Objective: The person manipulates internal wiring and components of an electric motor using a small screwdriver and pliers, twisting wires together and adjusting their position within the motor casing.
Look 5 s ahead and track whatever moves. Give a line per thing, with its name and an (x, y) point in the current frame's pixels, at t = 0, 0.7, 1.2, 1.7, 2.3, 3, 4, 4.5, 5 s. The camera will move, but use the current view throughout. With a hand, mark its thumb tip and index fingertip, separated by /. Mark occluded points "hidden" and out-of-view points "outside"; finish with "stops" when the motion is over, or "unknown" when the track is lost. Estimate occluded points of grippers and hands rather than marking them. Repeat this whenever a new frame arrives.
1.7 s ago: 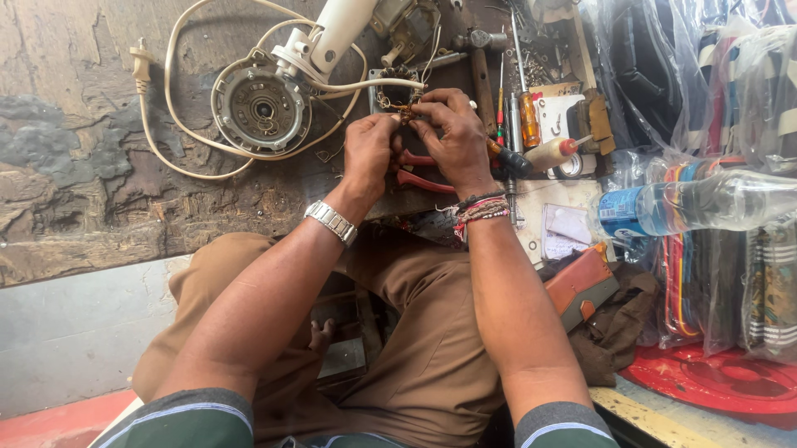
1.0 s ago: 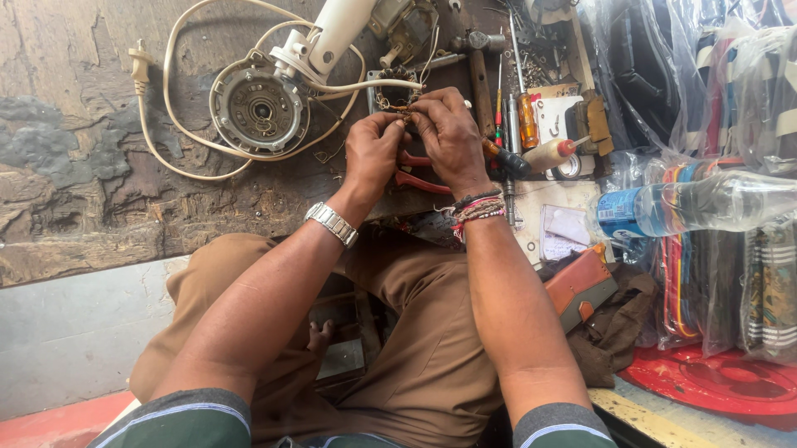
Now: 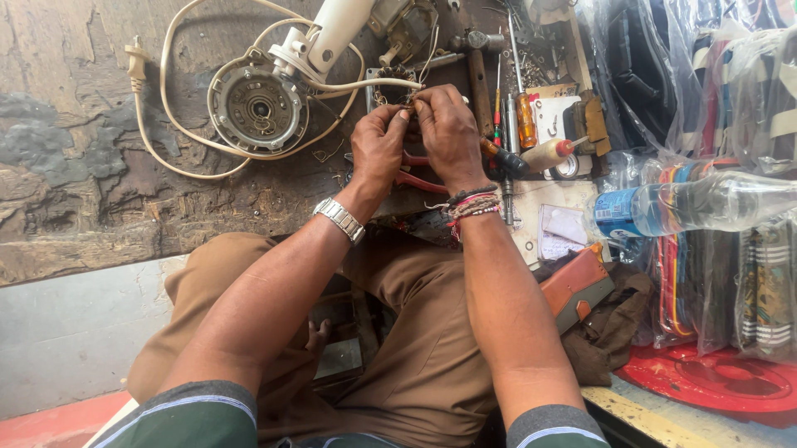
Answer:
left hand: (405, 113)/(413, 114) (403, 108)/(410, 108) (398, 113)/(408, 111) (395, 121)/(399, 118) stops
right hand: (419, 101)/(420, 98) (413, 112)/(418, 99) (430, 109)/(433, 92) (415, 118)/(412, 126) (414, 117)/(412, 118) (405, 113)/(409, 102) (408, 107)/(408, 99) (417, 105)/(417, 94) (416, 101)/(415, 92)

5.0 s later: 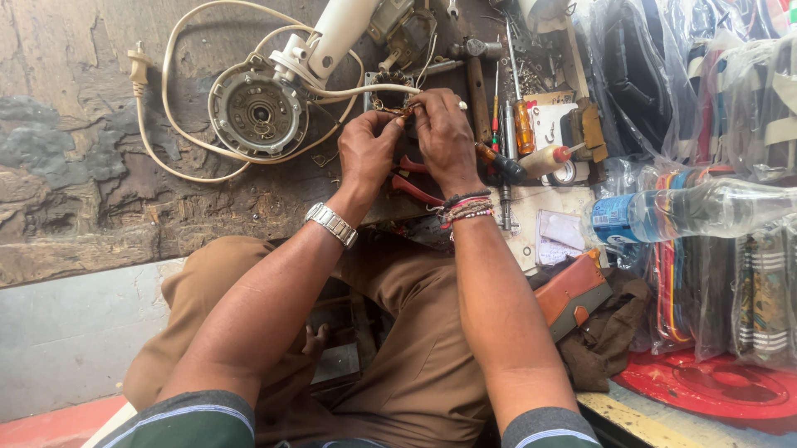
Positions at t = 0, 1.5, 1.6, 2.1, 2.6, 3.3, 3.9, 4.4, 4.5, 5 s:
right hand: (417, 107)/(416, 99) (411, 103)/(411, 97) (413, 99)/(416, 92) (419, 103)/(416, 92) (420, 103)/(420, 94) (420, 107)/(423, 97) (417, 112)/(415, 120) (411, 114)/(412, 125) stops

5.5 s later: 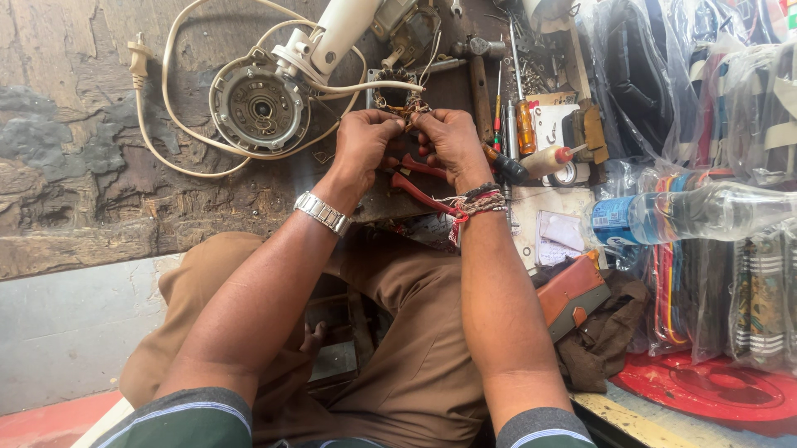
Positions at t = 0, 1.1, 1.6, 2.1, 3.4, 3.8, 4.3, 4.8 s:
left hand: (401, 121)/(402, 124) (396, 100)/(390, 99) (395, 103)/(390, 101) (387, 116)/(392, 98) (375, 102)/(371, 99) (395, 129)/(394, 127) (394, 125)/(393, 124) (396, 131)/(400, 133)
right hand: (415, 113)/(415, 128) (416, 110)/(412, 121) (412, 117)/(414, 130) (414, 115)/(416, 130) (413, 115)/(417, 128) (408, 123)/(405, 129) stops

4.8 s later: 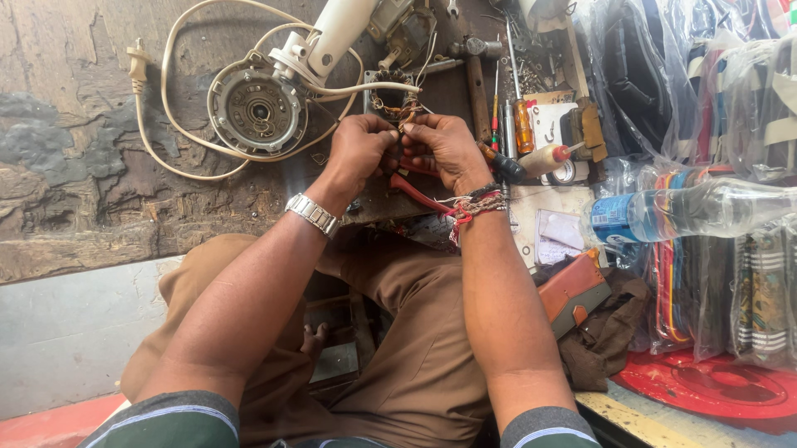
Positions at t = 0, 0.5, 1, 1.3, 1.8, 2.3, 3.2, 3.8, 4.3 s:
left hand: (395, 132)/(398, 134) (398, 119)/(398, 124) (391, 118)/(392, 127) (389, 118)/(389, 127) (388, 120)/(384, 128) (390, 120)/(387, 130) (396, 129)/(397, 118) (395, 127)/(406, 121) (390, 133)/(397, 129)

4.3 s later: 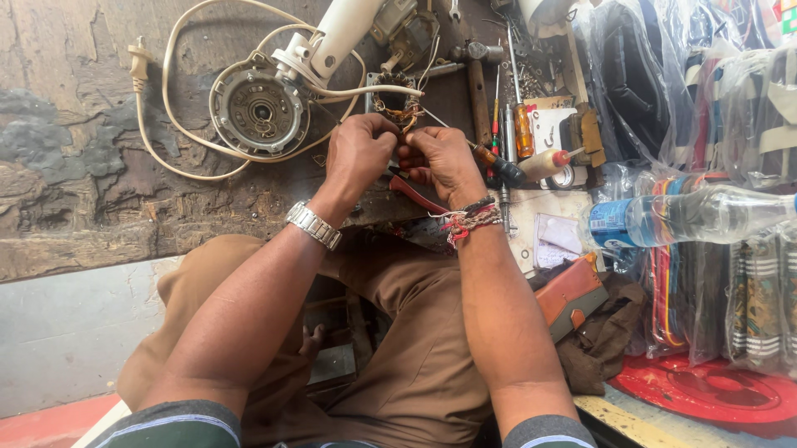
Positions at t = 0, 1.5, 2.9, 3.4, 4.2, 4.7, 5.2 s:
left hand: (389, 134)/(396, 131) (396, 129)/(397, 136) (396, 129)/(397, 135) (396, 130)/(398, 133) (394, 138)/(402, 132) (376, 126)/(390, 59) (367, 96)/(406, 49)
right hand: (410, 134)/(406, 142) (407, 138)/(405, 145) (412, 128)/(410, 137) (413, 131)/(412, 143) (415, 128)/(414, 143) (434, 144)/(436, 134) (435, 117)/(436, 100)

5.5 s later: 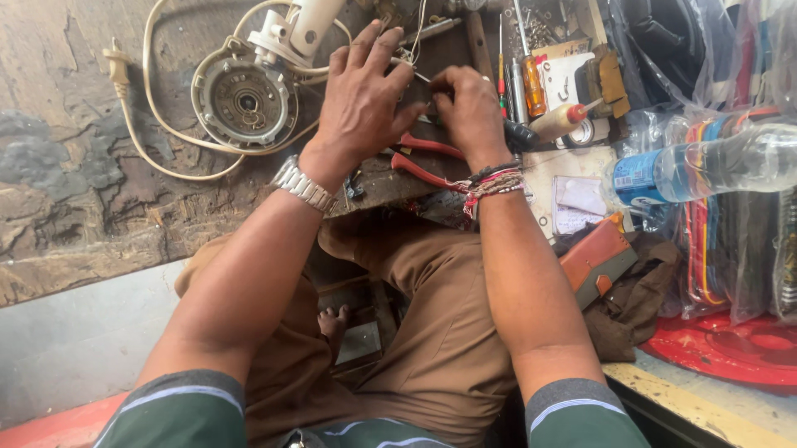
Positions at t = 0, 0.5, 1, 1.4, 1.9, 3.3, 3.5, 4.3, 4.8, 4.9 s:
small green-handled screwdriver: (421, 122) (429, 121) (448, 86) (446, 91) hidden hidden hidden hidden hidden hidden
left hand: (415, 108)/(403, 75) (413, 91)/(393, 63) (377, 86)/(374, 38) (343, 46)/(343, 41) (406, 89)/(383, 78) (389, 95)/(385, 78) (387, 95)/(379, 83) stops
right hand: (437, 95)/(435, 85) (439, 132)/(443, 118) (419, 93)/(426, 75) (419, 87)/(426, 70) (444, 64)/(447, 55) (410, 100)/(420, 94) (413, 102)/(421, 96) (411, 88)/(409, 96) stops

